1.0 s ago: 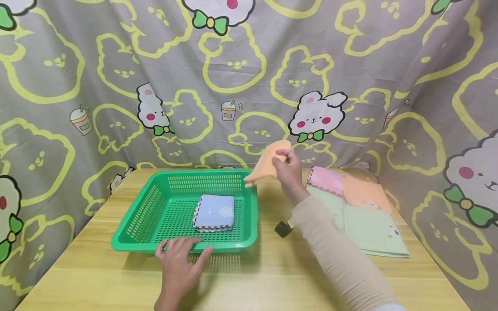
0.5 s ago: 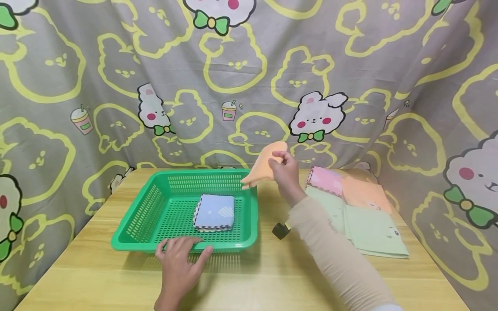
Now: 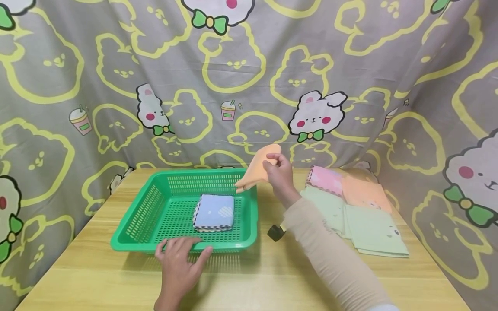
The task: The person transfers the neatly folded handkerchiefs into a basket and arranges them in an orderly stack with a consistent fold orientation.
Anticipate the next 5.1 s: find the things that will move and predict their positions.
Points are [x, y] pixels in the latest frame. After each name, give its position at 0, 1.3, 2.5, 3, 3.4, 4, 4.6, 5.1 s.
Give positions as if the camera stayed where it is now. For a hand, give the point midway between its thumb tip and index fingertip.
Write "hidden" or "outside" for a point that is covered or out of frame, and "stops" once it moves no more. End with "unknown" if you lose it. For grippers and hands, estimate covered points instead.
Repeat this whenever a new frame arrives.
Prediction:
plain orange folded handkerchief: [259, 166] [247, 169] [235, 175] [231, 179] [227, 182] [220, 188] [216, 192] [214, 193]
right hand: [265, 160] [254, 163] [242, 167] [237, 172] [233, 174] [224, 178] [220, 187] [219, 186]

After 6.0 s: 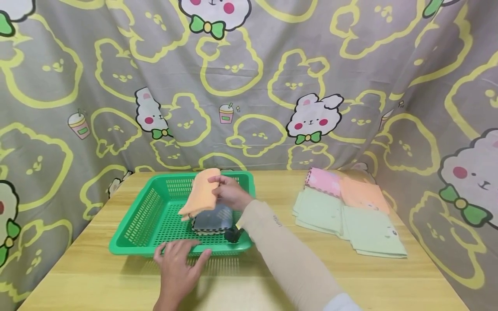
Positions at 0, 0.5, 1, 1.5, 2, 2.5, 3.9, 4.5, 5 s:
plain orange folded handkerchief: [202, 194] [209, 205] [210, 206] stops
right hand: [209, 190] [215, 198] [219, 196] [217, 195] [218, 193] [224, 189] [223, 183] [225, 179] [246, 172]

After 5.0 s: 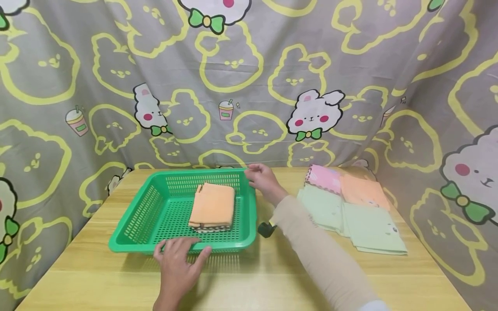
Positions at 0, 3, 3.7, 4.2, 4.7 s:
orange folded handkerchief with bear face: [363, 191] hidden hidden hidden [354, 181]

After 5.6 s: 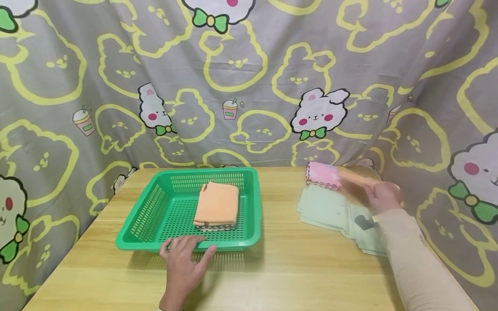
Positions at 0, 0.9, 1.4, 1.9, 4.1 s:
right hand: [374, 193] [374, 182] [372, 180] [369, 175] unknown

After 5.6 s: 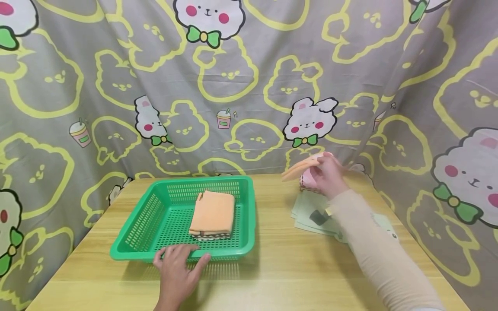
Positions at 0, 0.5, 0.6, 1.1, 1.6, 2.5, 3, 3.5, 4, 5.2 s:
orange folded handkerchief with bear face: [303, 165] [295, 166] [293, 166] [286, 167] [278, 169] [263, 170] [257, 172] [252, 174] [248, 175] [238, 178]
right hand: [322, 155] [312, 155] [311, 155] [301, 157] [292, 157] [276, 159] [271, 160] [266, 160] [259, 159] [246, 164]

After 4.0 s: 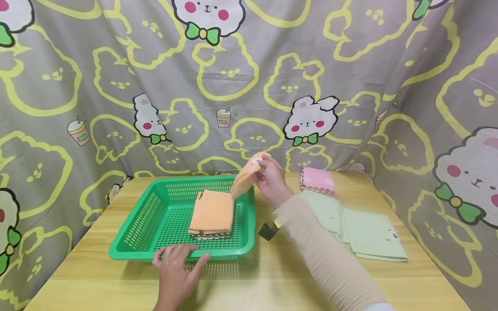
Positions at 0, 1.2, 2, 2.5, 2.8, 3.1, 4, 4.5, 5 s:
orange folded handkerchief with bear face: [247, 175] [238, 178] [232, 179] [226, 184] [223, 186] [220, 190] [204, 203] [210, 208] [212, 210]
right hand: [259, 158] [245, 163] [239, 168] [235, 173] [233, 177] [231, 178] [215, 187] [220, 190] [223, 192]

